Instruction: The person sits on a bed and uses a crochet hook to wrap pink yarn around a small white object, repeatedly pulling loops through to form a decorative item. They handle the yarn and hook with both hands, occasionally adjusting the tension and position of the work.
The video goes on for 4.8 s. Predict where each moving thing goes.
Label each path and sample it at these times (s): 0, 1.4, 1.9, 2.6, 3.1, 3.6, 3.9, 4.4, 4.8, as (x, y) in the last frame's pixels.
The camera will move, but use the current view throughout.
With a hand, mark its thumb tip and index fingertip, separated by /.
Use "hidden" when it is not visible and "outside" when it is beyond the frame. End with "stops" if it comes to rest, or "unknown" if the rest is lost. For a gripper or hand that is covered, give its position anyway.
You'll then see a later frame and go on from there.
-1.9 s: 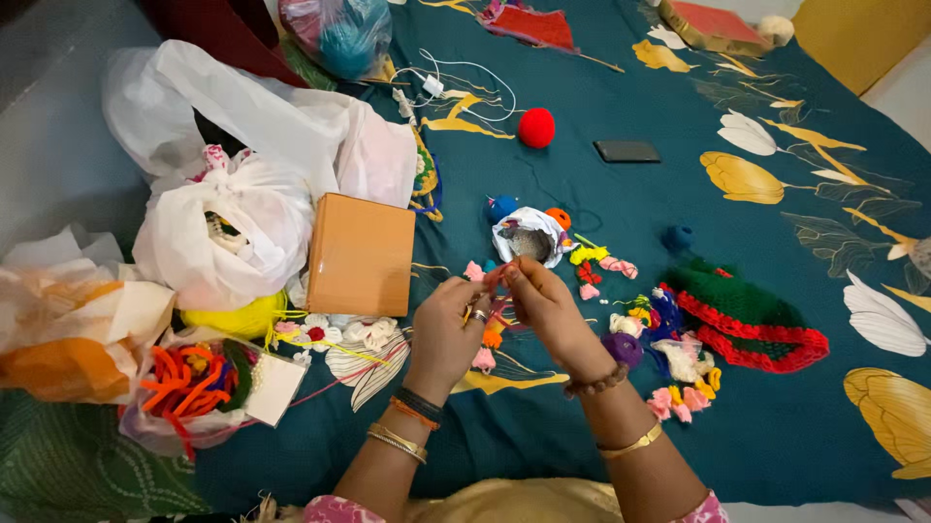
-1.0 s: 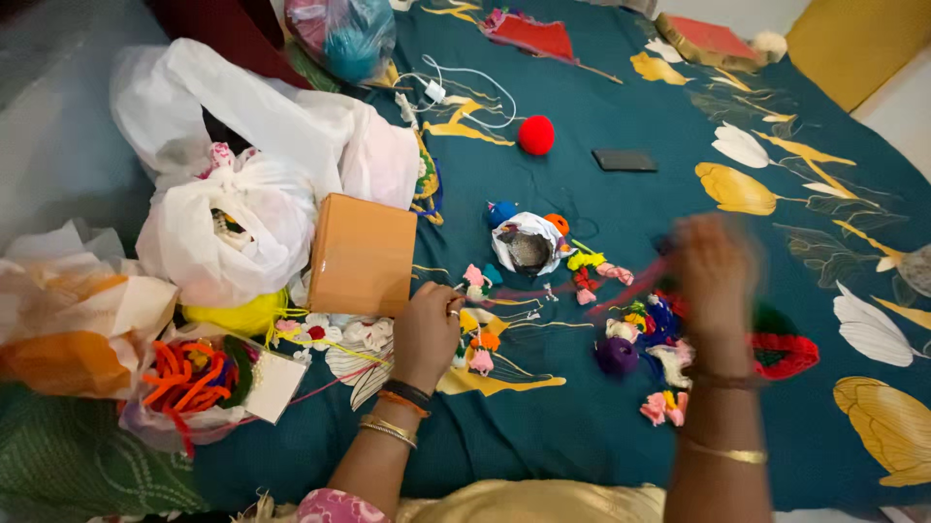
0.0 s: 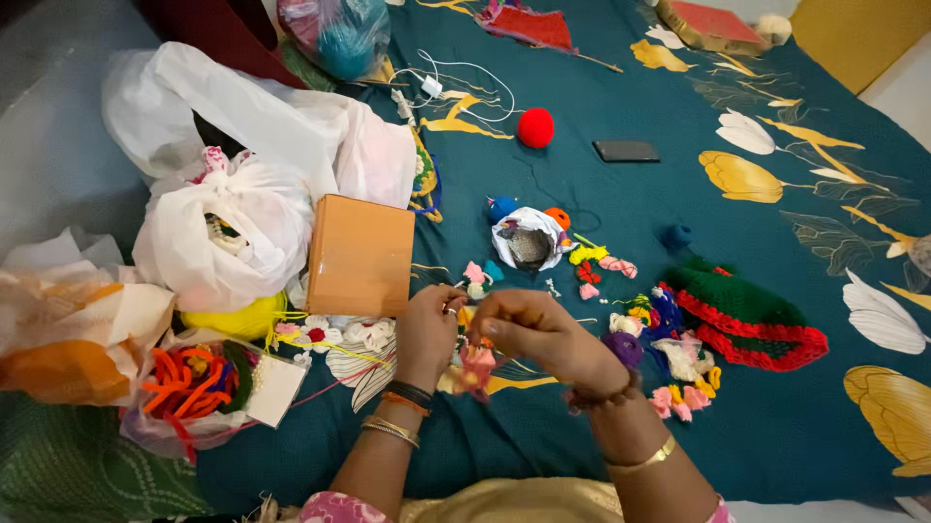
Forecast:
pink yarn strand: (474, 363) (533, 359) (537, 333) (538, 356) (536, 321) (537, 329) (558, 336) (545, 358) (532, 338)
thin metal hook with white beads: (458, 291) (467, 301) (457, 295) (483, 294) (480, 304) (486, 304) (452, 287) (485, 294) (501, 293)
left hand: (458, 299)/(459, 297) (473, 308)/(478, 298) (461, 301)/(466, 280) (481, 297)/(490, 287) (469, 292)/(494, 289) (479, 311)/(491, 285) (446, 284)/(450, 260) (478, 302)/(488, 282) (479, 306)/(495, 288)
right hand: (491, 325)/(482, 338) (489, 312)/(490, 304) (545, 285)/(548, 273) (498, 293)/(489, 305) (588, 250)/(582, 266) (547, 292)/(559, 298) (590, 279)/(596, 290) (516, 288)/(503, 290) (520, 275)/(516, 288)

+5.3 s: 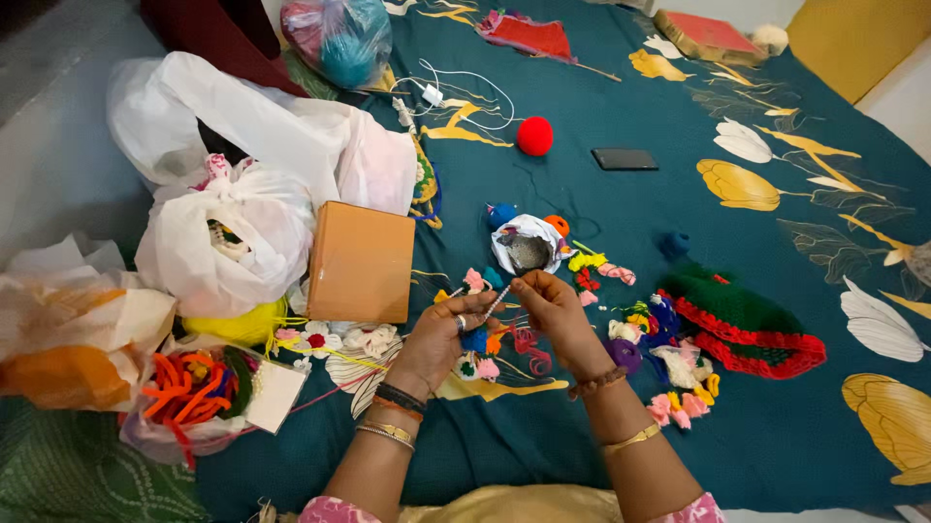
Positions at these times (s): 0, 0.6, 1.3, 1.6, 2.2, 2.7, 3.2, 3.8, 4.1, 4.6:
right hand: (517, 283)/(516, 295) (517, 282)/(515, 294) (515, 284)/(513, 294) (514, 285)/(513, 297) (513, 287)/(511, 298) (510, 288)/(510, 301) (508, 290)/(508, 303) (505, 292)/(503, 303) (505, 293)/(500, 302) (500, 303)/(497, 303)

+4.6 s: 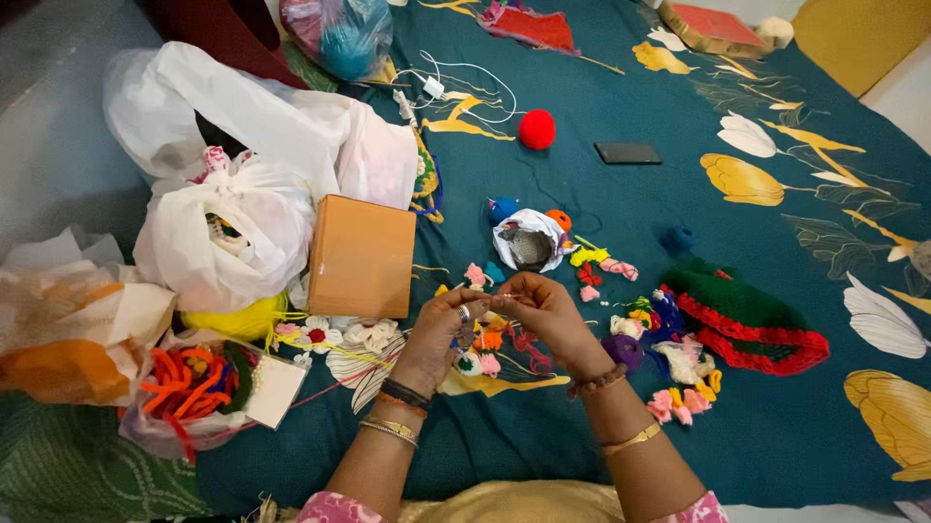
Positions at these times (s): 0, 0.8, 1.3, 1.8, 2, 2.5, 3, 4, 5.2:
pink yarn strand: (531, 350) (531, 350) (530, 349) (531, 349) (531, 349) (531, 349) (531, 348) (532, 305) (759, 277)
thin metal hook with white beads: (499, 296) (502, 305) (501, 306) (502, 306) (502, 305) (501, 304) (495, 297) (468, 304) (468, 301)
left hand: (482, 303)/(489, 301) (486, 306)/(492, 310) (484, 304)/(491, 308) (484, 307)/(492, 311) (486, 307)/(492, 311) (485, 308)/(492, 310) (494, 310)/(504, 304) (449, 278)/(467, 282) (464, 302)/(467, 295)
right hand: (501, 299)/(499, 299) (501, 315)/(498, 306) (503, 314)/(496, 308) (499, 317)/(495, 309) (500, 315)/(495, 308) (505, 310)/(495, 301) (513, 298)/(508, 302) (577, 245)/(564, 242) outside

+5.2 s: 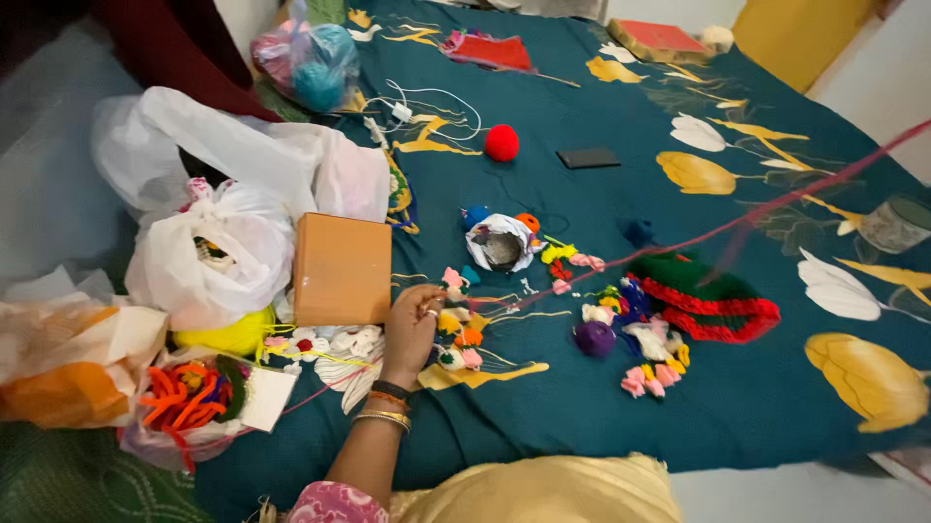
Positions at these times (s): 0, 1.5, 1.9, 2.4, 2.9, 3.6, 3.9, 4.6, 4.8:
pink yarn strand: (684, 244) (549, 361) (545, 362) (491, 370) (493, 315) (507, 301) (508, 300) (516, 331) (504, 342)
thin metal hook with white beads: (444, 299) (418, 275) (419, 277) (425, 287) (459, 281) (465, 288) (449, 280) (459, 287) (459, 302)
left hand: (439, 300)/(442, 294) (420, 285)/(416, 269) (417, 289)/(418, 270) (414, 290)/(415, 271) (462, 299)/(455, 262) (459, 298)/(463, 293) (442, 286)/(458, 278) (453, 290)/(468, 303) (443, 283)/(455, 291)
right hand: (857, 44)/(834, 34) (563, 275)/(578, 273) (532, 285)/(531, 274) (455, 293)/(455, 291) (481, 263)/(475, 266) (518, 252)/(518, 261) (547, 240)/(546, 251) (493, 287)/(486, 282) (470, 306)/(465, 313)

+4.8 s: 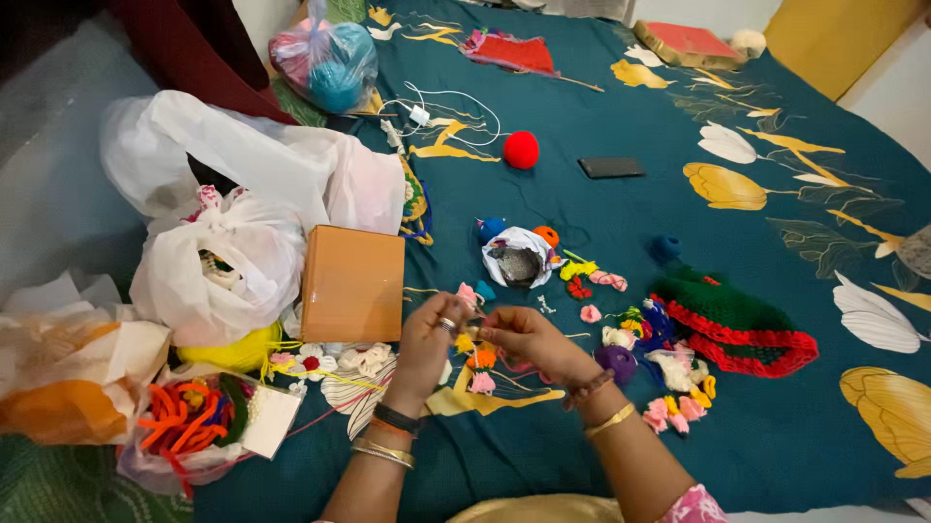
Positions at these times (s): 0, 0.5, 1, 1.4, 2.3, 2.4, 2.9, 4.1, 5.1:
pink yarn strand: (521, 370) (556, 343) (569, 341) (567, 342) hidden hidden hidden (543, 350) hidden
thin metal hook with white beads: (474, 325) (448, 299) (434, 309) (418, 293) (457, 310) (459, 302) (460, 313) hidden hidden
pink crochet flower with green base: (591, 312) (591, 312) (591, 312) (590, 315) (465, 306) (467, 301) (463, 299) (446, 307) (449, 310)
left hand: (458, 305)/(471, 313) (441, 303)/(444, 298) (430, 308)/(432, 291) (412, 298)/(412, 283) (457, 300)/(462, 287) (456, 300)/(459, 290) (464, 306)/(468, 288) (452, 316)/(454, 301) (449, 327)/(454, 305)
right hand: (486, 330)/(480, 336) (581, 312)/(581, 304) (599, 303)/(601, 304) (589, 310)/(601, 311) (482, 323)/(479, 313) (488, 313)/(484, 298) (482, 305)/(480, 313) (468, 316)/(467, 320) (467, 319)/(467, 322)

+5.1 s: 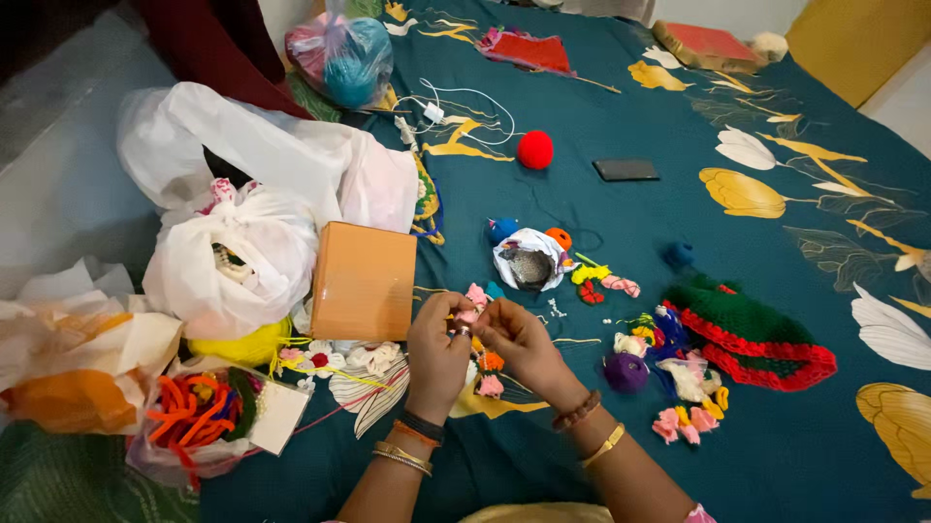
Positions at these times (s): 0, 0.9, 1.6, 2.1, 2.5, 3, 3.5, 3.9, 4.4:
left hand: (461, 329)/(467, 307) (470, 324)/(470, 309) (473, 320)/(481, 299) (469, 324)/(466, 309) (471, 319)/(464, 306) (472, 309)/(472, 293) (477, 313)/(475, 295) (462, 310)/(461, 298) (471, 311)/(464, 295)
right hand: (479, 321)/(480, 324) (490, 321)/(486, 314) (481, 323)/(484, 322) (487, 322)/(486, 317) (494, 310)/(492, 309) (488, 318)/(488, 308) (497, 313)/(490, 311) (495, 315)/(489, 312) (484, 319)/(479, 305)

